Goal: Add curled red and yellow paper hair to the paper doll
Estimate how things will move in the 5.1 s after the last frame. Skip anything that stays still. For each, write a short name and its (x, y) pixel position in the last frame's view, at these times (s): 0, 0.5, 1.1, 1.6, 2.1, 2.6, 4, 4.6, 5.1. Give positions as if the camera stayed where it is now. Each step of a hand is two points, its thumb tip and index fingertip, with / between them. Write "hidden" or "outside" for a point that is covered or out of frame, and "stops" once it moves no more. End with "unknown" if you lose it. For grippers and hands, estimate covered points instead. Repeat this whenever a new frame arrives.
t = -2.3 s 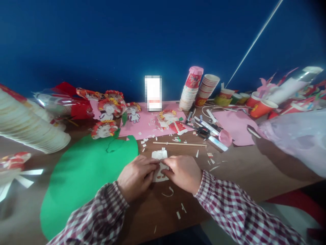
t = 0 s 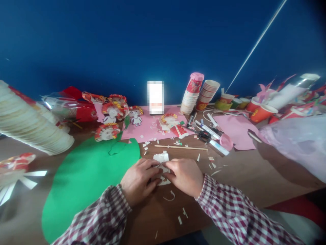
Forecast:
left hand: (158, 179)/(164, 172) (158, 179)/(163, 171) (156, 177)/(164, 171) (156, 177)/(163, 172) (156, 177)/(163, 167) (154, 174)/(162, 171) (154, 176)/(163, 172) (153, 171)/(163, 169) (153, 174)/(163, 172)
right hand: (164, 173)/(165, 168) (164, 172)/(164, 167) (164, 173)/(165, 168) (164, 173)/(166, 169) (164, 174)/(164, 168) (165, 168)/(165, 169) (166, 165)/(164, 167) (168, 163)/(165, 167) (172, 158)/(168, 156)

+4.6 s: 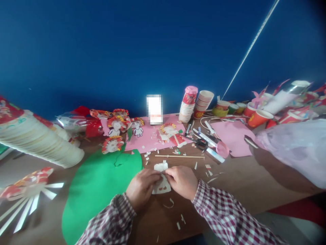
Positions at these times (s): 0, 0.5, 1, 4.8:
left hand: (153, 181)/(162, 178) (154, 183)/(163, 181) (154, 183)/(163, 182) (160, 184)/(165, 180)
right hand: (167, 174)/(165, 177) (170, 168)/(167, 166) (166, 180)/(164, 173) unknown

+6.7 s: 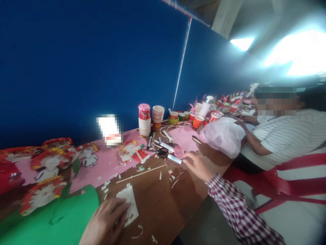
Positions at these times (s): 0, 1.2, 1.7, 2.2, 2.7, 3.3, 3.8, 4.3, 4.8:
silver and black pen: (166, 145) (166, 145) (166, 145) (160, 166) (143, 166) (142, 171) (144, 172) (142, 173) (142, 174)
right hand: (187, 160)/(184, 158) (170, 142)/(171, 138) (175, 137)/(175, 135) (162, 155)/(155, 152) (135, 178)/(135, 180) (128, 183)/(130, 187) (130, 185)/(131, 185) stops

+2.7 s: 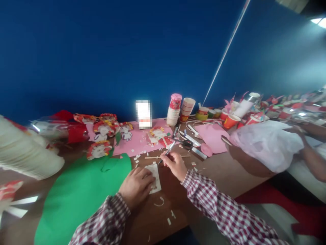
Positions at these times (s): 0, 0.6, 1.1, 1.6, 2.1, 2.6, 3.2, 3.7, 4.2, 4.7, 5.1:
silver and black pen: (168, 150) (166, 155) (167, 155) (166, 156) stops
right hand: (164, 155)/(162, 157) (157, 158)/(158, 162) (158, 160)/(158, 160) (157, 162)/(158, 162) stops

